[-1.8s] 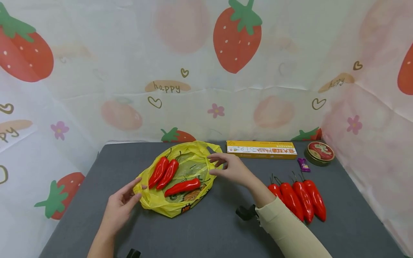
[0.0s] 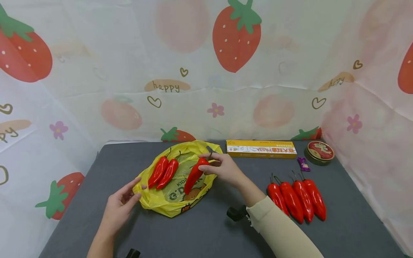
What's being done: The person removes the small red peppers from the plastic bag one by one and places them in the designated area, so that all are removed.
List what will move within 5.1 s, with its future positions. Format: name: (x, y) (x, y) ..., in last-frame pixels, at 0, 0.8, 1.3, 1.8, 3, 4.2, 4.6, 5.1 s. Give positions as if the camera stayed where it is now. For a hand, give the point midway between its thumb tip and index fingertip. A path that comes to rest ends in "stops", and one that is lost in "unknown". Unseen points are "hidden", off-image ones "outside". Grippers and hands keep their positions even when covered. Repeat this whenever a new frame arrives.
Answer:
small red pepper: (195, 176) (231, 186) (255, 191) (265, 202) (261, 197) stops
right hand: (197, 160) (228, 165) (247, 170) (252, 179) (249, 174) (201, 152) (185, 152) (174, 153)

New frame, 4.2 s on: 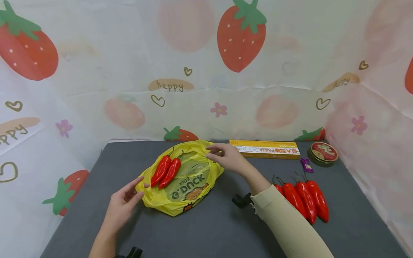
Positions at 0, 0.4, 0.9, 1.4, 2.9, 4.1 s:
small red pepper: (171, 173) (171, 173) (171, 173) (170, 177) (204, 173) (249, 197)
right hand: (203, 152) (188, 151) (177, 152) (172, 163) (194, 155) (237, 178)

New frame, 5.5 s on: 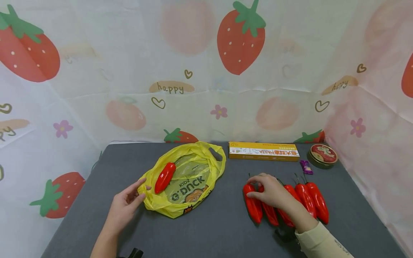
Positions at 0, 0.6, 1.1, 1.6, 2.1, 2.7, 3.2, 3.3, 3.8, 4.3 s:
small red pepper: (253, 204) (246, 195) stops
small red pepper: (165, 178) (165, 178) (165, 178) (165, 178) (165, 178) (165, 177) (165, 177) (166, 176) (170, 168) (187, 170)
right hand: (242, 184) (232, 175) (211, 164) (188, 153) (173, 152) (168, 162) (168, 164) (167, 163) (169, 154) (183, 154)

